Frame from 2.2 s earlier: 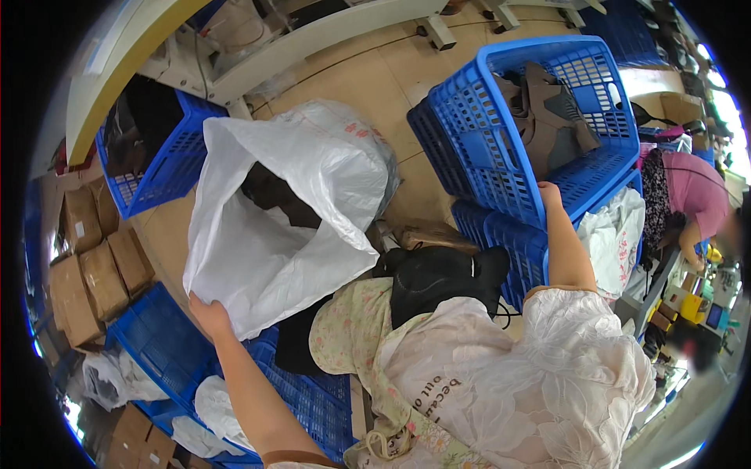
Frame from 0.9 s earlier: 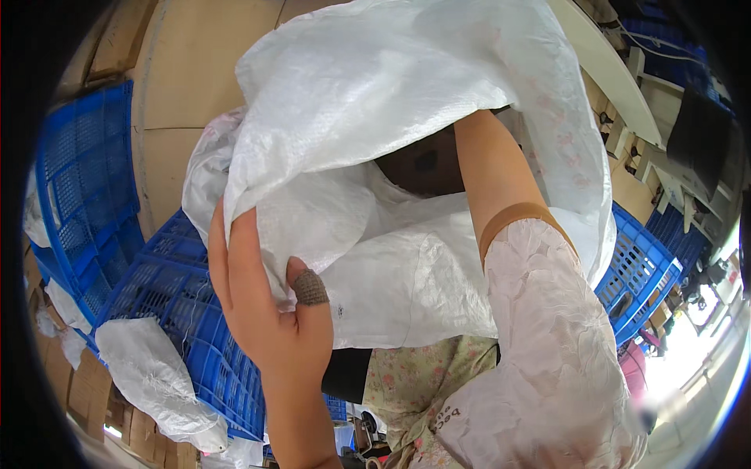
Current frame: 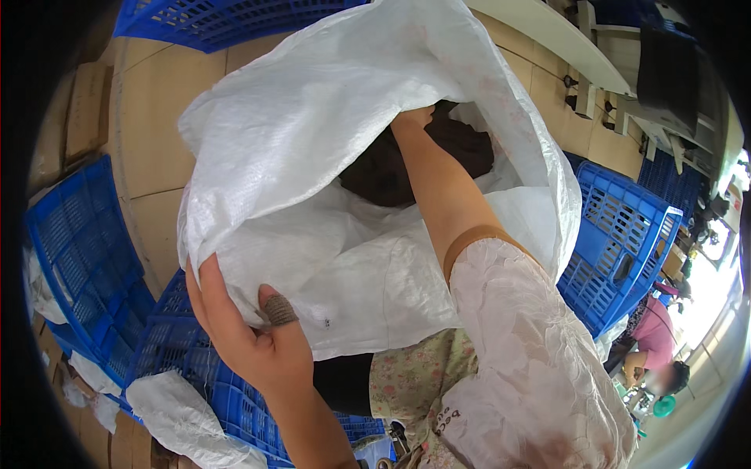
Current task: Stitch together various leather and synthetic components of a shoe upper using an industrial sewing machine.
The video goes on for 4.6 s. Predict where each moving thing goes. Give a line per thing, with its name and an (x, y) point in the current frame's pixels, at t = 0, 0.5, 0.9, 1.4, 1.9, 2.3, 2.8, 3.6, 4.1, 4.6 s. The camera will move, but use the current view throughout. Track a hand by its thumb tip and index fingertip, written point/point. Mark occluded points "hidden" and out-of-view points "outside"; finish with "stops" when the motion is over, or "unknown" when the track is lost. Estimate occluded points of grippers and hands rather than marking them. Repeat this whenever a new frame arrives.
white woven sack: (375, 193) (401, 200) (383, 204) (457, 209) (394, 220) (390, 243) (413, 243) outside (480, 414) (507, 386)
stack of brown shoe uppers: (393, 162) (392, 163) (394, 160) (434, 150) (403, 162) (438, 150) (444, 147) (508, 250) (633, 465) hidden
left hand: (260, 295)/(208, 255) (256, 297)/(209, 255) (270, 295)/(217, 250) (282, 298)/(237, 251) (288, 302)/(244, 251) (285, 302)/(243, 254) (281, 307)/(238, 256) (285, 318)/(219, 264) (370, 300)/(301, 247) (472, 328)/(468, 294)
right hand: (388, 89)/(418, 81) (384, 87)/(408, 69) (396, 78)/(417, 70) (351, 101)/(363, 83) (402, 71)/(416, 62) (374, 85)/(392, 68) (373, 76)/(390, 63) (503, 158)/(503, 130) (696, 311)/(718, 274) unknown

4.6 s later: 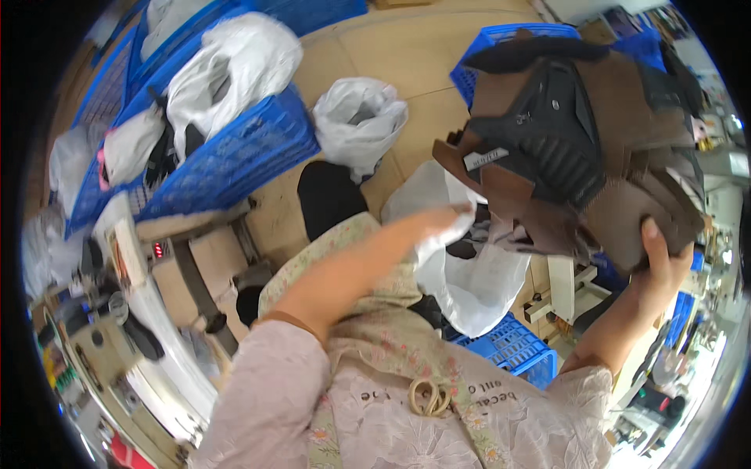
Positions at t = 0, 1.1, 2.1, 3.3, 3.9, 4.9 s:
white woven sack: (460, 260) (424, 176) stops
stack of brown shoe uppers: (575, 147) (253, 113) outside outside outside outside
left hand: (462, 226)/(472, 216) (278, 280)/(277, 288) outside/(292, 459) outside outside (346, 363)/(352, 359)
right hand: (654, 220)/(670, 190) (310, 46)/(301, 6) outside outside (268, 431)/(268, 426) (325, 238)/(334, 245)

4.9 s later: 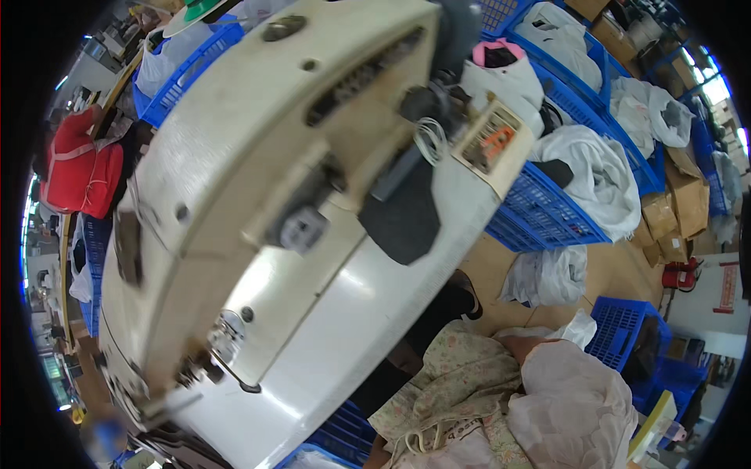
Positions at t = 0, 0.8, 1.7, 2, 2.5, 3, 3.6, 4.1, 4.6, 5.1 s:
brown leather shoe upper: hidden hidden (183, 461) (163, 427) (171, 451) (167, 463) outside (290, 408) (306, 378) (306, 357)
black synthetic patch: (400, 219) (400, 219) (400, 219) (400, 219) (400, 219) (400, 219) (400, 219) (400, 219) (400, 219) (391, 199)
left hand: (365, 395)/(368, 396) (363, 391)/(377, 385) (147, 434)/(127, 425) (135, 411)/(113, 380) (139, 442)/(106, 430) unknown
right hand: (480, 313)/(474, 322) (467, 288)/(466, 295) (342, 297)/(334, 289) (345, 302)/(336, 294) (342, 303)/(334, 296) (261, 405)/(234, 379) (325, 461)/(279, 406) (349, 409)/(323, 369) (357, 398)/(334, 361) (388, 230)/(403, 193)

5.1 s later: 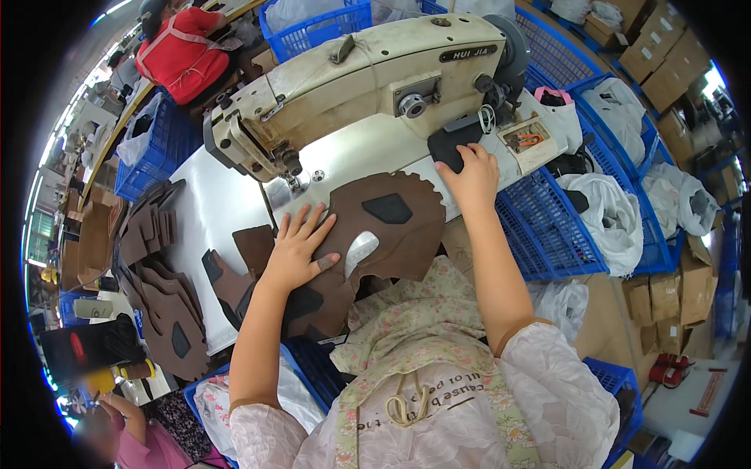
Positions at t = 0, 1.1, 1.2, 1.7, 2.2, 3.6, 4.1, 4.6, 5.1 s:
brown leather shoe upper: (334, 244) (335, 248) (329, 262) (323, 261) (325, 257) (318, 254) (319, 254) (321, 252) (312, 252)
black synthetic patch: (452, 144) (406, 172) (357, 206) (344, 198) (325, 200) (287, 210) (292, 208) (293, 206) (286, 204)
left hand: (338, 259)/(332, 217) (340, 255)/(334, 215) (337, 251)/(331, 215) (324, 232)/(324, 215) (306, 216)/(306, 214) (294, 231)/(288, 207) (291, 222)/(294, 201) stops
right hand: (441, 166)/(459, 148) (406, 214)/(417, 188) (371, 252)/(372, 227) (349, 257)/(347, 248) (352, 251)/(355, 205) (338, 227)/(332, 193) (335, 226)/(334, 195) (336, 226)/(333, 197) (324, 229)/(321, 200)

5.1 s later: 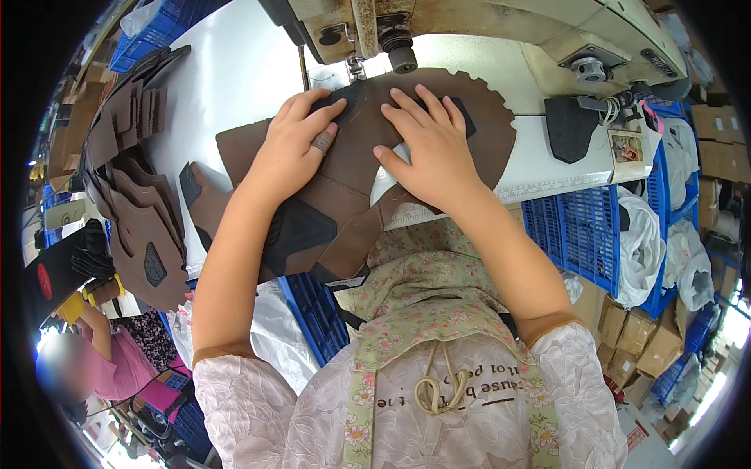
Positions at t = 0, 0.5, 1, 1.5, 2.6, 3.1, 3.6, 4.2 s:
black synthetic patch: (339, 101) (337, 97) hidden hidden (333, 95) (332, 94) (331, 94) (324, 96)

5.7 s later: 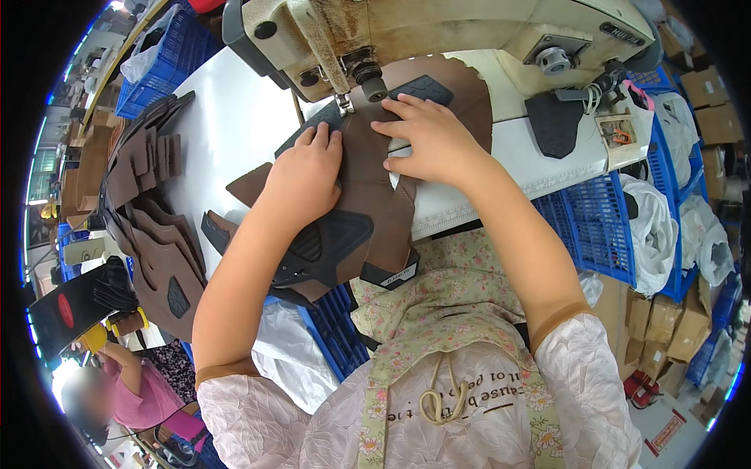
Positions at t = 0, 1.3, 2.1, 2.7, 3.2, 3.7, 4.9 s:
brown leather shoe upper: (364, 182) (364, 177) (374, 162) (373, 161) (368, 157) (370, 153) (359, 154)
black synthetic patch: (315, 129) (320, 126) (323, 120) (322, 121) (319, 119) (319, 116) (313, 114)
left hand: (321, 183)/(336, 133) (329, 173)/(343, 136) (344, 166)/(351, 133) (348, 161)/(352, 133) (346, 153)/(353, 134) (343, 153)/(353, 139) (351, 156)/(334, 137)

